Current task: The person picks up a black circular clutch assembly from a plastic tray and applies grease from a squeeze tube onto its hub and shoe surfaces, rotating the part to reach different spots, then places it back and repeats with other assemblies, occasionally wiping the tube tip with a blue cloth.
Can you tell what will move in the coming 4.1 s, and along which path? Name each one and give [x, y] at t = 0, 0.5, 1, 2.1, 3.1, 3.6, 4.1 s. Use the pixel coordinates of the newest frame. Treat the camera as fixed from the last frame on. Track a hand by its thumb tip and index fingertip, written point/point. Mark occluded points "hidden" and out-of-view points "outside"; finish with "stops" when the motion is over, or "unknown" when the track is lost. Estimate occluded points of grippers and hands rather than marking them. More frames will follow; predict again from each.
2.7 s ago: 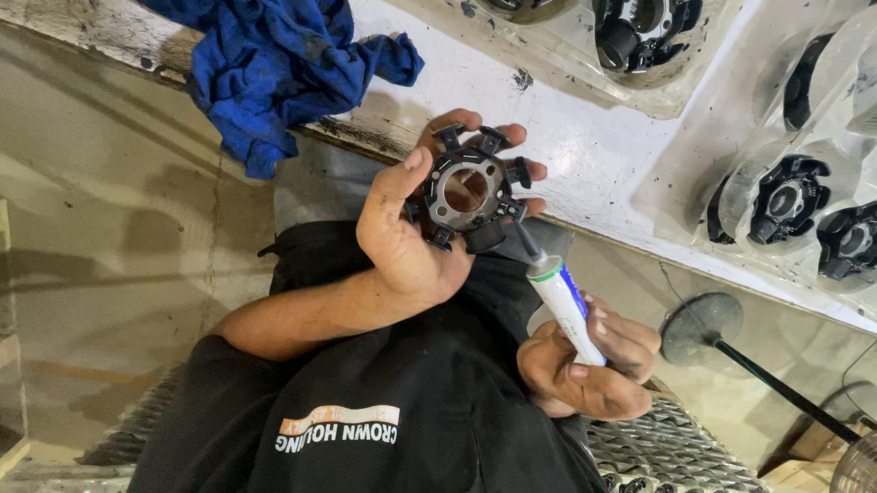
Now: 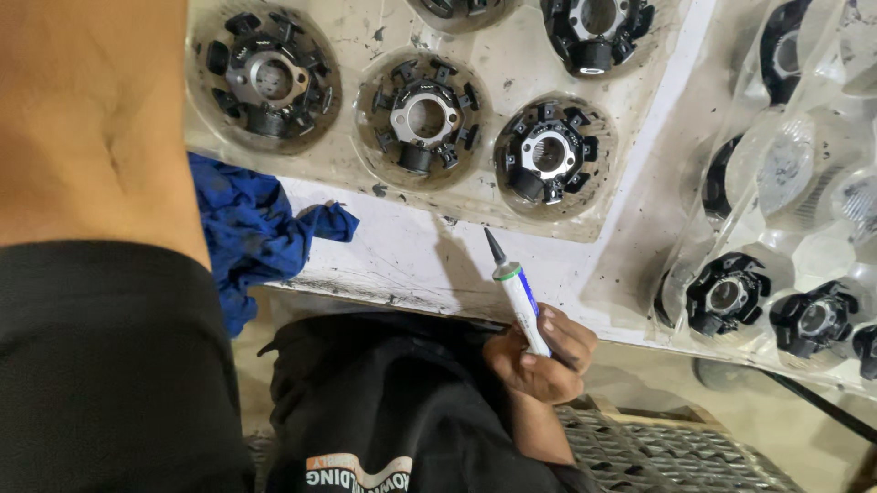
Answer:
white and blue squeeze tube: [522, 301] [516, 292] [526, 288] [527, 402] [513, 415] [515, 417] [528, 410]
black circular clutch assembly: hidden hidden [516, 107] [415, 396] [412, 382] [405, 359] [425, 336]
right hand: [511, 331]/[542, 356] [517, 310]/[537, 347] [529, 310]/[550, 341] [537, 425]/[574, 451] [533, 419]/[548, 475] [525, 439]/[550, 475] [556, 430]/[560, 473]

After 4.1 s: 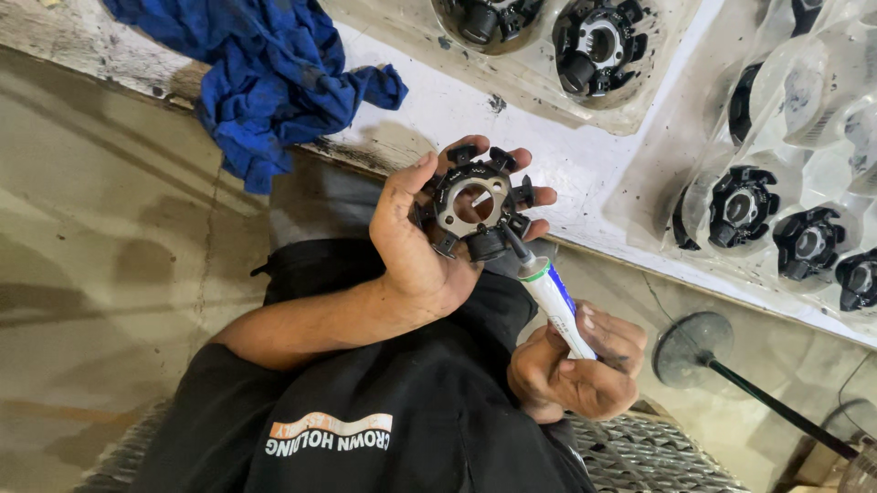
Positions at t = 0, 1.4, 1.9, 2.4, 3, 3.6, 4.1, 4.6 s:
white and blue squeeze tube: [554, 301] [589, 201] [553, 226] [551, 212] [590, 237] [556, 322] stops
black circular clutch assembly: hidden hidden hidden hidden [481, 157] [501, 244] [499, 241] [497, 229]
right hand: [581, 317]/[583, 358] [588, 226]/[602, 259] [547, 243]/[559, 266] [553, 234]/[565, 263] [600, 262]/[624, 270] [565, 344]/[591, 369] [577, 322]/[587, 369] [551, 391]/[583, 366]

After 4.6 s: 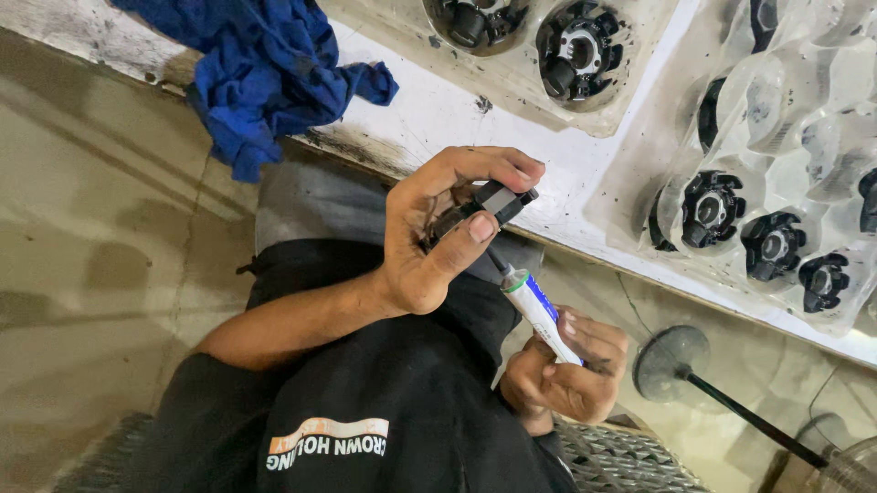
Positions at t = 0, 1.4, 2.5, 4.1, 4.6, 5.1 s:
white and blue squeeze tube: [537, 312] [550, 303] [562, 214] [536, 193] [619, 233] [560, 229]
black circular clutch assembly: hidden hidden hidden hidden [607, 162] [552, 224]
left hand: [486, 219]/[510, 187] [438, 165]/[488, 160] unknown
right hand: [530, 382]/[562, 361] [559, 335]/[574, 356] [564, 242]/[584, 257] [541, 216]/[555, 242] [628, 262]/[637, 266] [573, 253]/[579, 253]

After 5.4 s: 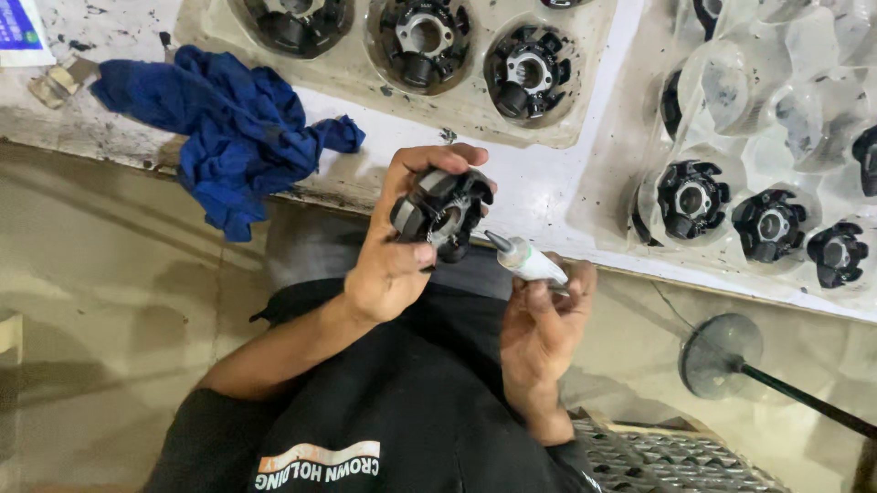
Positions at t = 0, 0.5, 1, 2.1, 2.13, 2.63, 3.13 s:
white and blue squeeze tube: [532, 262] [536, 328] [532, 328] [552, 332] [553, 333] [539, 317] [531, 311]
black circular clutch assembly: [441, 215] [444, 246] [447, 249] [440, 229] stops
left hand: [426, 248]/[453, 169] [454, 277]/[473, 222] [460, 269]/[481, 224] [391, 207]/[440, 179] [393, 207]/[442, 179] [406, 203]/[451, 182] [402, 194]/[451, 183]
right hand: [539, 285]/[569, 287] [558, 333]/[580, 372] [556, 330]/[567, 374] [567, 336]/[586, 374] [567, 337]/[586, 374] [567, 326]/[574, 363] [537, 334]/[566, 358]

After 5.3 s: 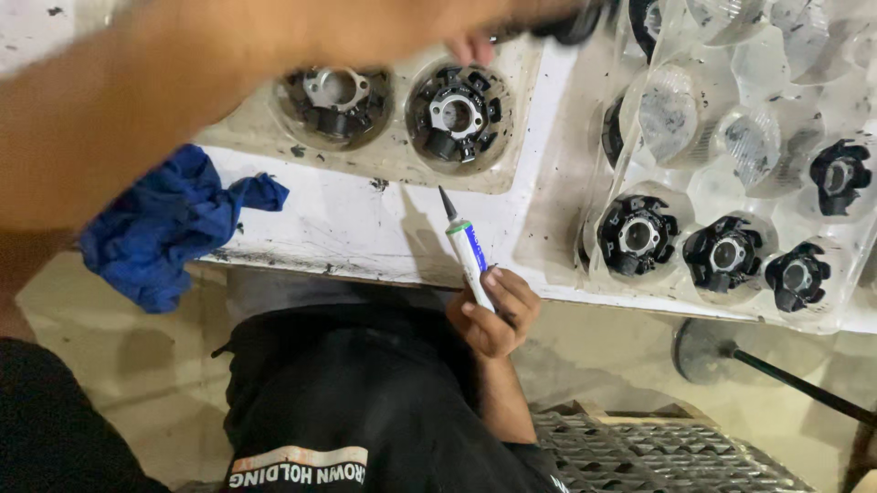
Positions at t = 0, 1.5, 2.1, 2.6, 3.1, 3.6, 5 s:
white and blue squeeze tube: [467, 256] [476, 345] [470, 347] [468, 353] [485, 346] [477, 351] [486, 259]
black circular clutch assembly: [562, 19] [350, 313] [350, 285] [350, 282] [375, 271] [377, 266] hidden
left hand: [563, 66]/[538, 26] [342, 324]/[388, 270] [326, 287]/[377, 258] [316, 275]/[369, 251] [323, 237]/[373, 211] [329, 231]/[378, 212] unknown
right hand: [469, 277]/[476, 306] [500, 353]/[515, 396] [493, 353]/[504, 400] [484, 360]/[503, 401] [505, 361]/[515, 401] [467, 402]/[510, 406] [478, 287]/[502, 305]

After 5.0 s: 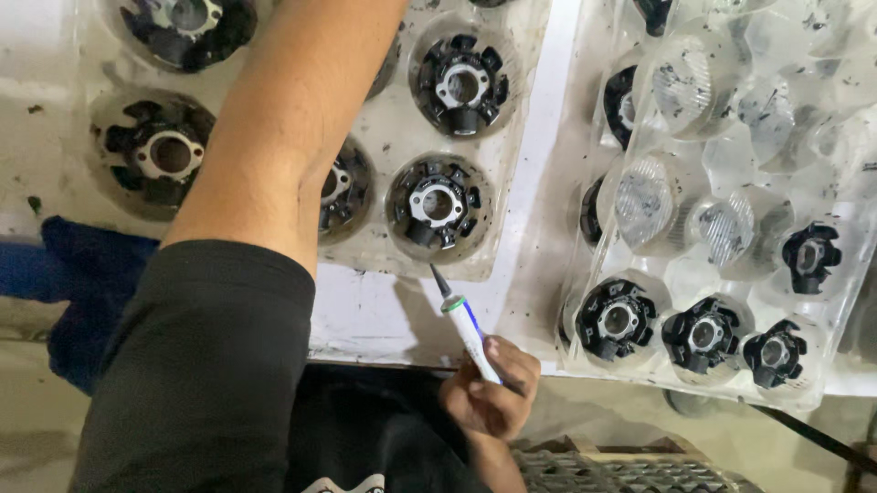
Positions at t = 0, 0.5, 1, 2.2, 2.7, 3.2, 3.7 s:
white and blue squeeze tube: [467, 333] [449, 354] [470, 337] [448, 412] [447, 414] [446, 414] [456, 403]
black circular clutch assembly: hidden hidden outside [286, 402] [298, 371] [304, 344] [334, 327]
right hand: [459, 362]/[483, 382] [431, 384]/[460, 400] [478, 350]/[490, 379] [465, 424]/[483, 467] [437, 456]/[479, 463] [420, 491]/[484, 462] [418, 489]/[487, 455]

